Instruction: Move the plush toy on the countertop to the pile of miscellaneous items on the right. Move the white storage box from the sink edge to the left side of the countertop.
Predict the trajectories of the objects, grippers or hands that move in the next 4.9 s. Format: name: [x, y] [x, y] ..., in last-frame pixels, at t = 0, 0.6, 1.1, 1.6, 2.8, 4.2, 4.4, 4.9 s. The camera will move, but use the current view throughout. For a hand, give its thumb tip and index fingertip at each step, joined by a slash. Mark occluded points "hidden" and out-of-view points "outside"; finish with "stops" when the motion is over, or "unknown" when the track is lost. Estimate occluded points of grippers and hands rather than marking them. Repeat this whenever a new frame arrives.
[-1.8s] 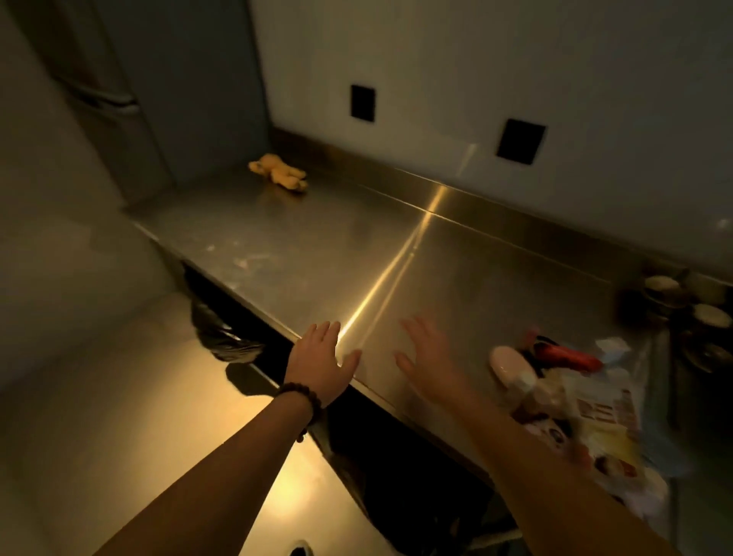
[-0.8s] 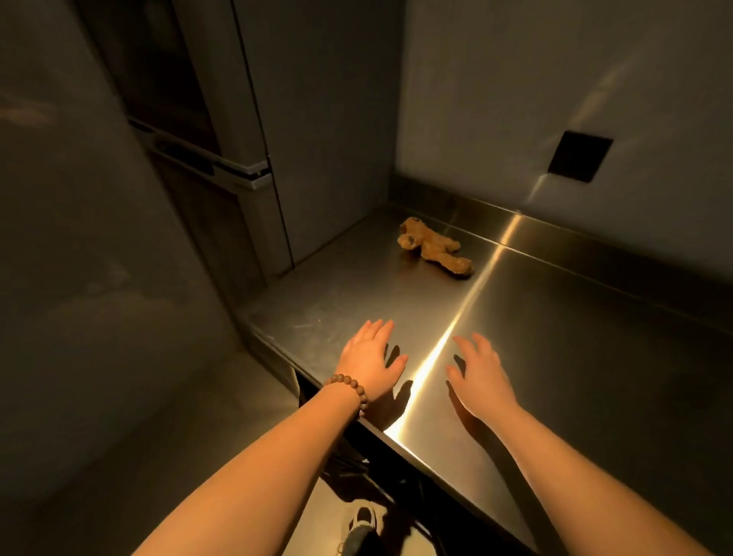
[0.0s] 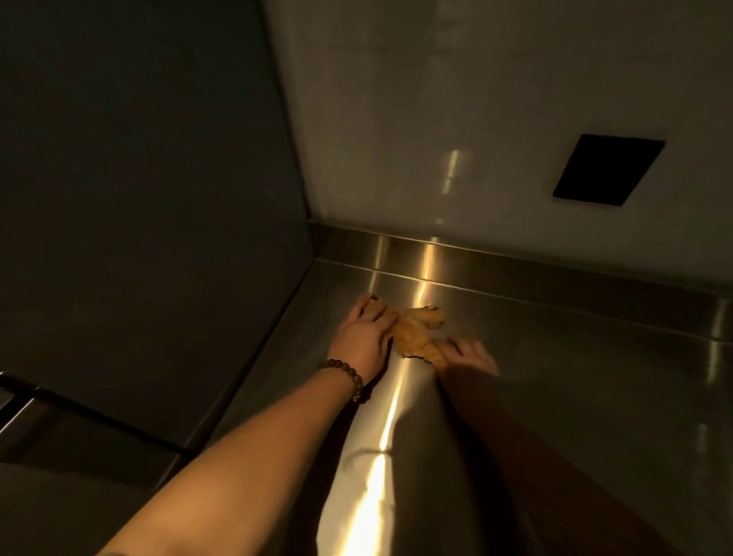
brown plush teddy bear: [413, 332] [540, 461] hidden hidden outside hidden hidden hidden
left hand: [390, 330]/[398, 305] [501, 474]/[504, 443] unknown
right hand: [435, 358]/[435, 338] [611, 510]/[614, 470] unknown

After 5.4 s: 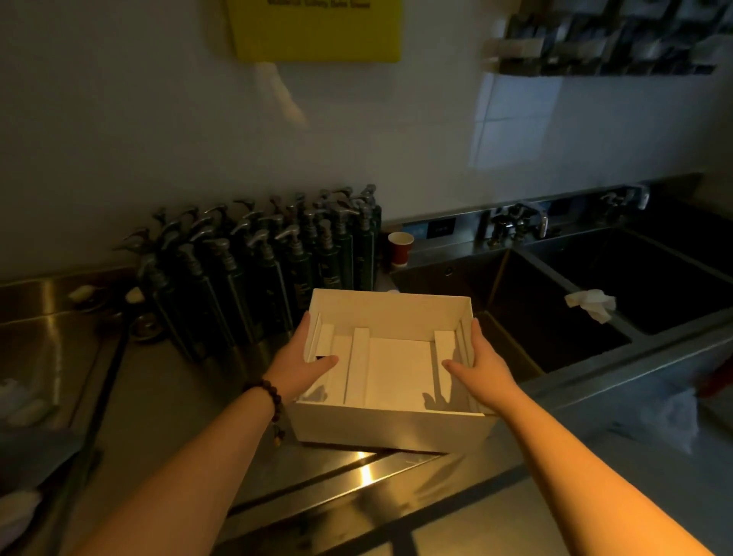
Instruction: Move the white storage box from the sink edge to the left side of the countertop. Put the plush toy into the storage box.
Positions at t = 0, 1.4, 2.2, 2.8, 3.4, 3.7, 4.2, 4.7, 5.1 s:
white storage box: [389, 369] outside outside outside outside outside outside stops

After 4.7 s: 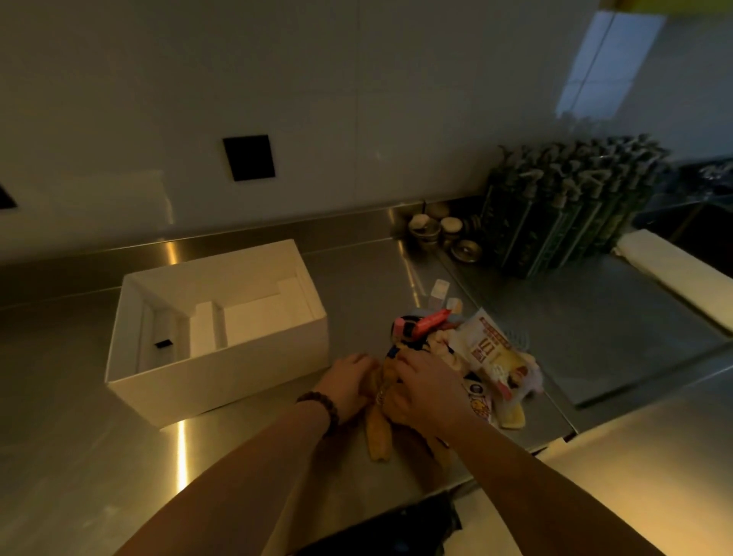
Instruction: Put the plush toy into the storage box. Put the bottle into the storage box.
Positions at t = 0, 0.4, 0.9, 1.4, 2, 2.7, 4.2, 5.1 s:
brown plush teddy bear: [387, 401] [390, 371] [331, 292] [225, 292] [241, 312] [253, 308] stops
small bottle with white cap: hidden hidden hidden hidden hidden hidden [411, 305] [211, 250]
small bottle with tan cap: hidden hidden hidden hidden hidden hidden [430, 309] [250, 251]
left hand: [367, 391]/[377, 360] [383, 357]/[386, 328] [312, 285]/[312, 252] [204, 303]/[194, 276] [222, 315]/[219, 290] [286, 290]/[264, 252] [418, 312]/[411, 302] [232, 261]/[229, 250]
right hand: [388, 387]/[388, 368] [378, 367]/[387, 343] [339, 309]/[334, 267] [235, 288]/[226, 270] [247, 317]/[237, 300] [297, 280]/[299, 252] [419, 320]/[415, 302] [259, 254]/[250, 243]

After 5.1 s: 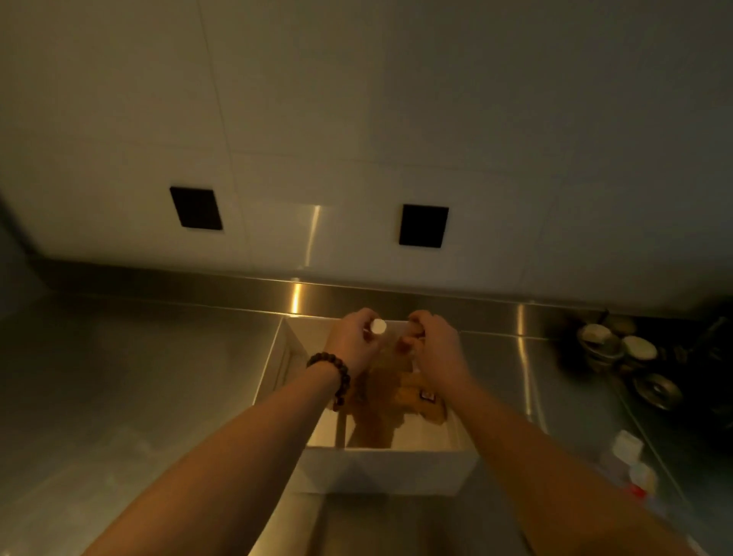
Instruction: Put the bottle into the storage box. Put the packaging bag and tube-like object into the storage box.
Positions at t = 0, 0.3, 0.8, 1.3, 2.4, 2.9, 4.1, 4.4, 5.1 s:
small bottle with white cap: [378, 335] [393, 353] [392, 354] hidden [391, 353] stops
small bottle with tan cap: [409, 337] [408, 347] [407, 357] hidden [407, 363] stops
white and yellow snack bag: outside outside outside outside outside [669, 461] [372, 397] [372, 424] [394, 428]
small tube with pink cap: hidden hidden hidden hidden hidden [673, 519] [456, 370] [434, 367] [392, 344]
left hand: [382, 335]/[382, 322] [396, 351]/[398, 337] [396, 359]/[394, 345] [422, 361]/[414, 325] outside/[681, 516] [635, 445]/[622, 421] [367, 369]/[372, 351] [377, 406]/[370, 397] [365, 383]/[370, 371]
right hand: [411, 335]/[404, 320] [412, 346]/[407, 343] [410, 352]/[408, 354] [430, 360]/[434, 331] outside [631, 521]/[689, 441] [468, 353]/[458, 339] [446, 351]/[439, 337] [400, 330]/[393, 322]

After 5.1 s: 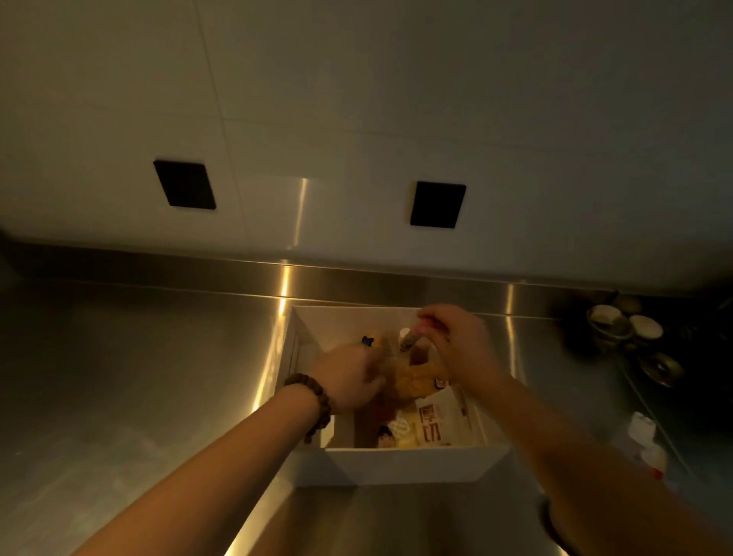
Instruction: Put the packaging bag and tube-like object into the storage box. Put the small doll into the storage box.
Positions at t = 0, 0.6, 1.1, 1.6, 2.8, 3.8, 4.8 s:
small tube with pink cap: [415, 336] [388, 344] stops
pink oval case: [575, 527] [575, 527] [575, 527] [575, 527] [565, 510] [348, 353] hidden
small pink and white doll: outside outside outside outside [673, 531] [449, 367] [340, 333]
left hand: [386, 377]/[389, 363] [346, 360]/[329, 309] [348, 357]/[332, 304] [561, 428]/[536, 360] outside/[569, 488] [362, 364]/[344, 331] [325, 363]/[302, 305]
right hand: [423, 321]/[415, 313] [391, 342]/[389, 341] [396, 348]/[403, 316] [586, 437]/[586, 388] outside/[680, 526] [453, 388]/[453, 363] [350, 340]/[349, 321]

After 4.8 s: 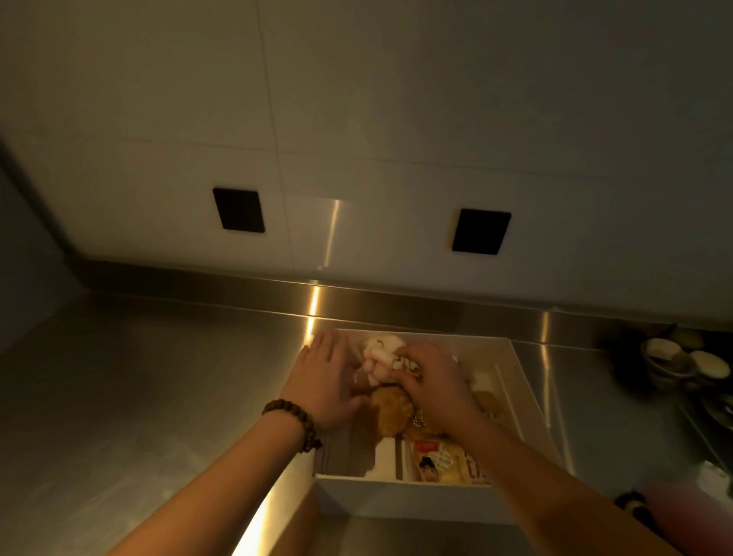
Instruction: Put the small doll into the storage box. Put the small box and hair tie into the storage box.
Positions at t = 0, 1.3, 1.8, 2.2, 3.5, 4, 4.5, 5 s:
small pink and white doll: [384, 359] [367, 379] stops
small purple and white printed box: outside outside outside outside [376, 428] [375, 431] stops
pale fabric hair tie: outside outside outside outside [609, 513] [422, 443] hidden hidden
left hand: [368, 388]/[346, 329] outside/[673, 510] outside outside [412, 450]/[376, 393] [395, 454]/[346, 368] [397, 458]/[339, 365] [402, 446]/[350, 373]
right hand: [394, 366]/[393, 346] outside outside outside [516, 456]/[508, 426] [399, 421]/[384, 395] [358, 434]/[333, 400] [439, 439]/[428, 385]

